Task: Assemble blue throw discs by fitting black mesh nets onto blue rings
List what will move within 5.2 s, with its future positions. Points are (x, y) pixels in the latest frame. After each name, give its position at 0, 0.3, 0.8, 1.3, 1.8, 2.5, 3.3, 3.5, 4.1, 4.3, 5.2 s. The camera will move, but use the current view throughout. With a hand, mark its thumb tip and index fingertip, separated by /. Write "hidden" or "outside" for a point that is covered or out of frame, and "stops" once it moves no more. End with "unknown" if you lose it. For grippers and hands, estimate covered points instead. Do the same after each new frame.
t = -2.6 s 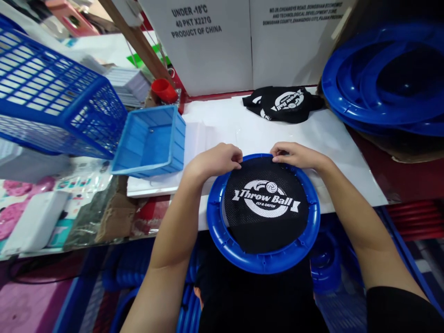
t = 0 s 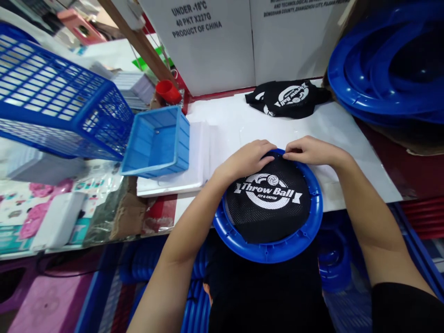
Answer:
left hand: (272, 157)/(278, 154) (273, 158)/(282, 158) (273, 159)/(282, 159) (273, 155)/(280, 158) (271, 156)/(281, 158) (272, 157)/(281, 159) (268, 163)/(286, 161) (269, 162)/(286, 161) (266, 164)/(285, 159) (267, 165)/(285, 161) (255, 155)/(256, 156)
right hand: (283, 157)/(288, 161) (284, 159)/(282, 158) (284, 156)/(282, 156) (282, 152)/(283, 155) (286, 158)/(280, 152) (288, 158)/(283, 156) (291, 157)/(284, 160) (292, 157)/(288, 162) (295, 155)/(286, 159) (295, 156)/(286, 160) (270, 153)/(272, 155)

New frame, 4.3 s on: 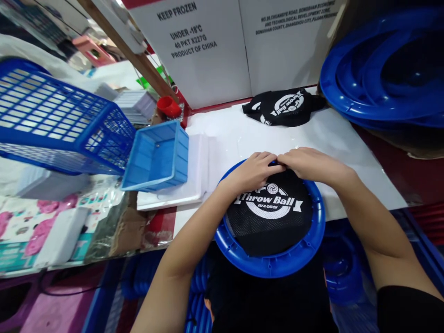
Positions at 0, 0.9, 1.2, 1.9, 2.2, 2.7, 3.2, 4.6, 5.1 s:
blue ring with black mesh net: (268, 216) (264, 215) (269, 221) (270, 223) (270, 222) (270, 222) (271, 221) (276, 203) (285, 217)
left hand: (266, 174)/(283, 170) (253, 165)/(254, 166) (254, 167)/(256, 170) (253, 170)/(256, 167) (250, 168)/(255, 167) (250, 169)/(255, 165) (255, 165)/(258, 168) (264, 170)/(256, 167) (270, 190)/(263, 186)
right hand: (293, 164)/(284, 168) (268, 162)/(270, 164) (275, 168)/(279, 169) (269, 164)/(274, 167) (270, 165)/(274, 167) (269, 165)/(272, 168) (268, 162)/(268, 165) (301, 147)/(318, 156) (281, 180)/(280, 176)

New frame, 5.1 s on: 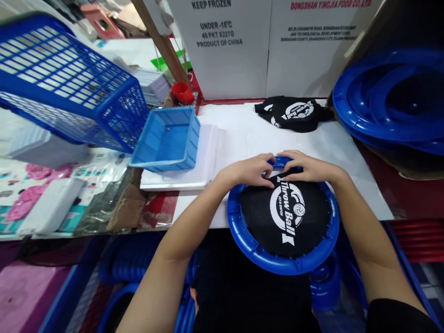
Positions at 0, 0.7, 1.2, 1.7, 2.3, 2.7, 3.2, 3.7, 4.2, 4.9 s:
blue ring with black mesh net: (283, 215) (282, 211) (278, 206) (277, 205) (276, 204) (275, 203) (276, 206) stops
left hand: (272, 188)/(266, 183) (266, 167)/(263, 168) (261, 163)/(261, 164) (258, 158)/(260, 161) (259, 157)/(262, 159) (258, 157)/(263, 158) (264, 158)/(268, 161) (270, 170)/(269, 166) (266, 161)/(264, 162) (265, 158)/(265, 161)
right hand: (284, 180)/(283, 177) (291, 165)/(292, 167) (290, 163)/(292, 165) (292, 161)/(294, 165) (291, 161)/(294, 165) (292, 162)/(295, 166) (288, 159)/(284, 158) (280, 173)/(273, 168) (283, 161)/(285, 162) (282, 158)/(281, 161)

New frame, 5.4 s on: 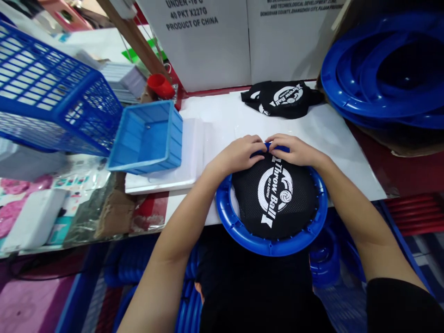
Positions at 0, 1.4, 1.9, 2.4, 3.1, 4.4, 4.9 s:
blue ring with black mesh net: (271, 199) (270, 200) (270, 198) (278, 195) (276, 194) (280, 193) (272, 215)
left hand: (262, 157)/(266, 154) (261, 148)/(262, 152) (261, 148)/(262, 152) (248, 144)/(248, 146) (266, 148)/(268, 151) (261, 157)/(256, 158) (264, 193)/(261, 179)
right hand: (272, 152)/(269, 154) (266, 149)/(267, 153) (267, 149)/(268, 151) (290, 147)/(292, 150) (272, 149)/(271, 151) (285, 146)/(285, 148) (297, 166)/(298, 170)

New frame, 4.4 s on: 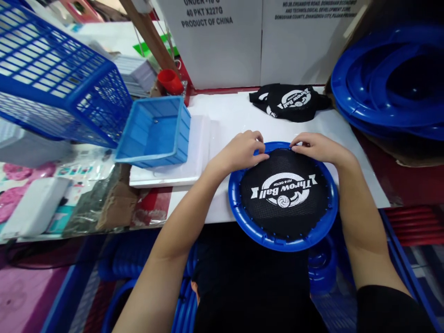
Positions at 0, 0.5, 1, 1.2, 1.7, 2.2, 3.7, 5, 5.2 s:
blue ring with black mesh net: (283, 195) (275, 217) (274, 203) (275, 202) (275, 202) (268, 200) stops
left hand: (267, 158)/(261, 159) (267, 195)/(265, 180) (269, 176)/(265, 166) (267, 178)/(259, 166) (258, 163)/(255, 163) (254, 156)/(254, 157) (246, 154)/(252, 156) (260, 171)/(266, 160) (261, 172)/(262, 162)
right hand: (291, 149)/(291, 150) (302, 170)/(303, 174) (284, 171)/(283, 169) (286, 168)/(287, 166) (286, 165)/(283, 165) (286, 158)/(284, 158) (284, 154)/(285, 157) (276, 163)/(267, 161) (275, 167)/(265, 162)

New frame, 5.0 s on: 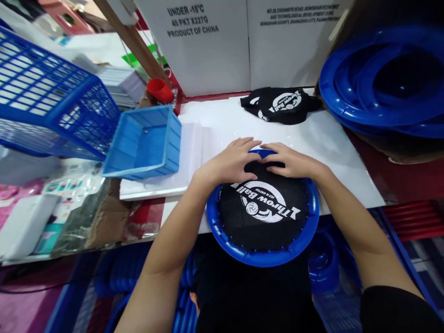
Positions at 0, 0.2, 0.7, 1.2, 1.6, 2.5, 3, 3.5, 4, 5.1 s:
blue ring with black mesh net: (263, 207) (264, 206) (264, 208) (263, 208) (263, 208) (262, 206) (263, 207) (264, 207) (264, 203) (271, 177)
left hand: (254, 176)/(260, 164) (255, 177)/(256, 167) (250, 158)/(254, 159) (252, 156)/(255, 155) (252, 155)/(255, 153) (253, 154)/(259, 154) (260, 155)/(260, 158) (259, 155)/(261, 157) (259, 156)/(260, 158) (253, 146)/(251, 131)
right hand: (270, 167)/(261, 165) (269, 171)/(259, 166) (269, 161)/(273, 160) (269, 155)/(271, 157) (270, 156)/(273, 159) (270, 156)/(269, 159) (263, 155)/(264, 157) (264, 154)/(263, 156) (267, 159)/(266, 161) (353, 115)/(349, 99)

